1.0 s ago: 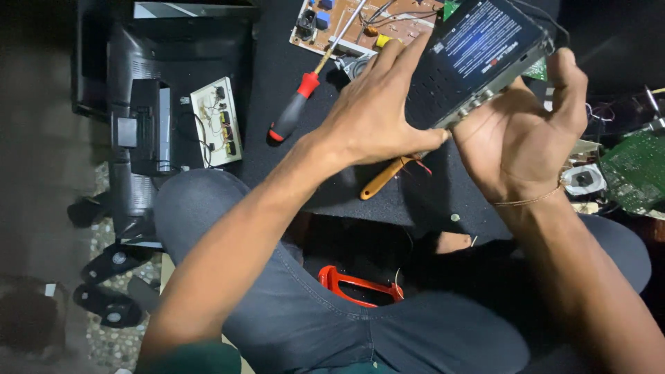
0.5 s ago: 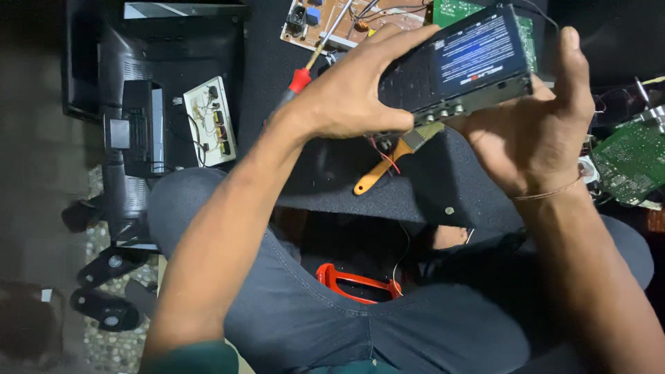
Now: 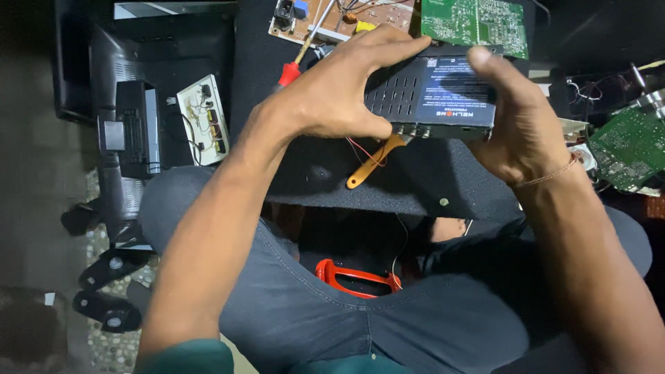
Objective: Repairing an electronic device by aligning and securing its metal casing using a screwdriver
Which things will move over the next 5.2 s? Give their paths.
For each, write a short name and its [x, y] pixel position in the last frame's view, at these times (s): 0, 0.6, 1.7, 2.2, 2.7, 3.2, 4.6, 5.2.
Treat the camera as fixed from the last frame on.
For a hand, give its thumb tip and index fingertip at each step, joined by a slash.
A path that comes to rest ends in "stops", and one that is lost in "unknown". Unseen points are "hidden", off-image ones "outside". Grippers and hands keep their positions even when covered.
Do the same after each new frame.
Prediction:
black metal set-top box with blue label: [431, 93] [435, 52] [452, 63] [444, 64] [439, 64] [431, 66] [425, 71] [424, 69]
left hand: [389, 126]/[430, 40] [389, 91]/outside [309, 107]/[317, 107] [309, 101]/[306, 109] [315, 113]/[309, 115] [350, 69]/[342, 58] [357, 64]/[353, 52] [361, 61]/[352, 62]
right hand: [470, 55]/[459, 56] [487, 45]/[478, 34] [514, 45]/[502, 45] [502, 51]/[480, 47] [497, 52]/[485, 53] [488, 51]/[473, 52] [472, 62]/[472, 64] [475, 61]/[468, 62]

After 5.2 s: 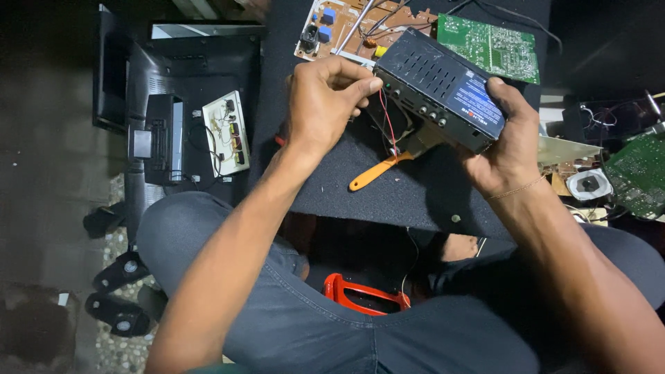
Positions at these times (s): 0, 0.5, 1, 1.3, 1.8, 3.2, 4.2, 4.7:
left hand: [382, 80]/[373, 80] [375, 85]/[374, 75] [379, 79]/[373, 78] [374, 82]/[372, 79] [379, 86]/[365, 76] [371, 81]/[363, 71] [366, 78]/[365, 45] [372, 76]/[360, 75]
right hand: [489, 83]/[483, 84] [487, 84]/[477, 83] [493, 80]/[478, 76] [489, 81]/[480, 80] [492, 80]/[484, 82] [493, 75]/[483, 77] [500, 73]/[479, 68] [496, 72]/[490, 75]

